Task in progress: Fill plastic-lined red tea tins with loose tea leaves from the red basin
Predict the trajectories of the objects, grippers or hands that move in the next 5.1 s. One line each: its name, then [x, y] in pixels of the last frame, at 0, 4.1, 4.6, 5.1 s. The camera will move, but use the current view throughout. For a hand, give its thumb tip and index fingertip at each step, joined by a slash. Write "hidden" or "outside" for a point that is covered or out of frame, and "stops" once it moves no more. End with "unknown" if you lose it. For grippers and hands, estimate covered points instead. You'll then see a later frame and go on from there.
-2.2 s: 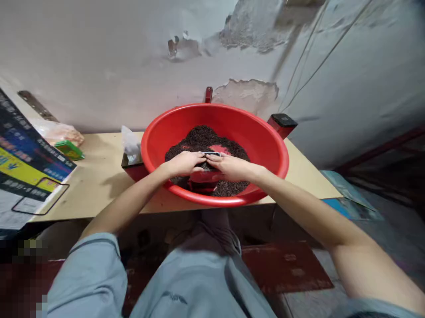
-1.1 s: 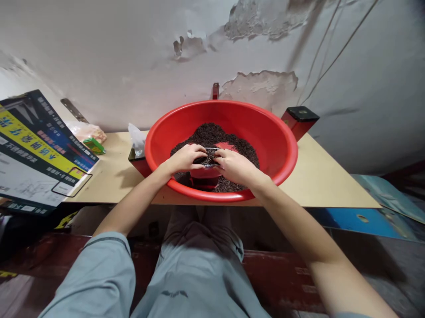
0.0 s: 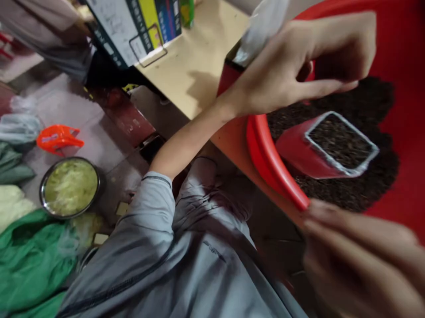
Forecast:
red tea tin: [319, 152] [319, 152] [319, 152] [311, 147]
black tin lid: hidden [338, 174] hidden [377, 170]
right hand: [260, 224]/[250, 207] [204, 172]/[210, 154] unknown

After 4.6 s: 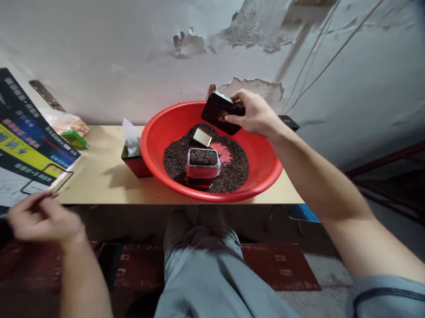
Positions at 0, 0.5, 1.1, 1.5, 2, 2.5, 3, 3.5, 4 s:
black tin lid: [223, 113] [231, 160] [232, 160] [232, 160] [232, 160] [232, 160] [232, 160] [232, 160] hidden
clear plastic liner bag: [203, 161] [205, 161] [206, 157] [207, 149] [207, 147] [203, 157] [206, 160] [205, 161] [201, 163]
left hand: [65, 191]/[70, 182] [205, 149]/[196, 158] [195, 150]/[200, 144] [198, 145]/[192, 137] [190, 155]/[194, 142] [208, 148]/[209, 138] [204, 158]/[201, 155] [204, 156]/[203, 158] [200, 158]/[199, 158]
right hand: [223, 116]/[226, 105] [225, 156]/[225, 153] [214, 153]/[212, 147] [215, 142]/[217, 138] [224, 156]/[215, 140] [206, 155]/[209, 156] [207, 156]/[205, 161] [202, 162]/[208, 157] [207, 159]/[205, 162]

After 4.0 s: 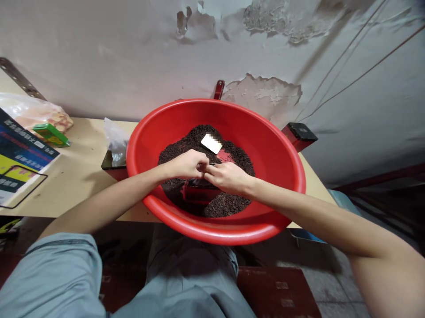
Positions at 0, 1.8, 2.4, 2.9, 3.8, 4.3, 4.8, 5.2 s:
red tea tin: [201, 191] [198, 191] [196, 189] [202, 189] outside [325, 159] [316, 143] [313, 146]
black tin lid: hidden [205, 171] [199, 176] [206, 171] outside [345, 147] [324, 130] [320, 134]
left hand: [200, 173]/[199, 173] [184, 178]/[188, 181] [195, 181]/[191, 161] [199, 190]/[200, 166] [405, 135]/outside [301, 144]/[313, 131] [296, 137]/[296, 131] [217, 112]/[217, 100]
right hand: [208, 175]/[205, 176] [206, 189]/[199, 165] [199, 200]/[193, 163] [207, 179]/[199, 148] unknown

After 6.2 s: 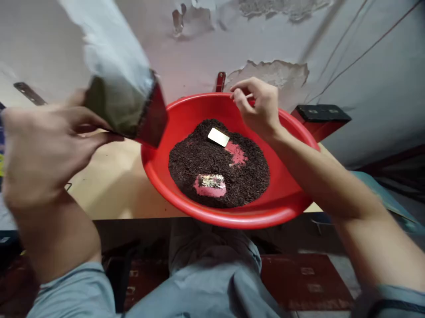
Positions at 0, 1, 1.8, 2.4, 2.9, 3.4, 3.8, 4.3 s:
red tea tin: [129, 110] [219, 183] [216, 181] stops
clear plastic liner bag: [112, 49] [227, 162] [225, 166] [215, 168] stops
left hand: [134, 128]/[135, 130] [214, 156]/[213, 156] [197, 162]/[209, 160] [197, 181]/[206, 153] [199, 182]/[206, 155] [200, 181]/[206, 155] [204, 180]/[213, 158] [192, 164]/[197, 164]
right hand: [234, 93]/[227, 97] [237, 148]/[228, 149] [238, 167]/[242, 173] [233, 174]/[226, 164] [231, 178]/[217, 156] [231, 179]/[214, 161] [236, 167]/[224, 155] [234, 162]/[229, 162]

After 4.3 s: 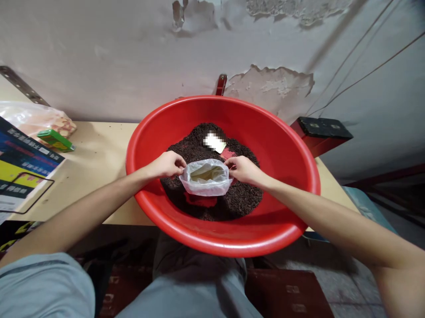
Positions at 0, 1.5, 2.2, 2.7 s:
clear plastic liner bag: [206, 177] [208, 177] [209, 187] [205, 189]
left hand: [181, 173]/[187, 172] [185, 181]/[191, 178] [214, 184]/[216, 187] [205, 190]/[210, 193]
right hand: [226, 172]/[222, 173] [219, 171]/[215, 167] [220, 165]/[218, 162] [218, 180]/[212, 172]

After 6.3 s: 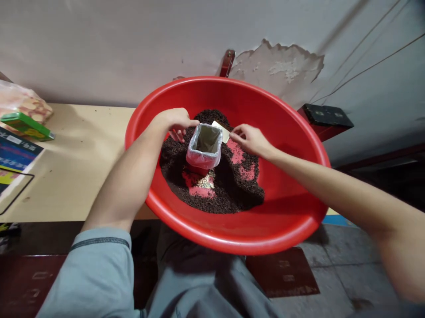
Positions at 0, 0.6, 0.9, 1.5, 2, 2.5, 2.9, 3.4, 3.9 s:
red tea tin: [203, 154] [189, 156] stops
small gold metal plate: [221, 132] [221, 132] [221, 132] [221, 132] [221, 132] [221, 132] [221, 132] [222, 126] [247, 166]
clear plastic liner bag: [205, 145] [190, 147] stops
left hand: [198, 125]/[189, 131] [172, 145]/[177, 149] [171, 144]/[176, 149] [185, 114]/[174, 128] [175, 108]/[165, 122] [177, 116]/[170, 127] [173, 120]/[171, 125] [172, 122]/[172, 124] [173, 124]/[174, 126]
right hand: [227, 138]/[229, 135] [198, 155]/[202, 136] [192, 138]/[191, 125] [197, 127]/[195, 117] [189, 113]/[192, 99] [181, 121]/[181, 111] [195, 105]/[189, 99] [222, 132]/[219, 118] [221, 138]/[223, 133]

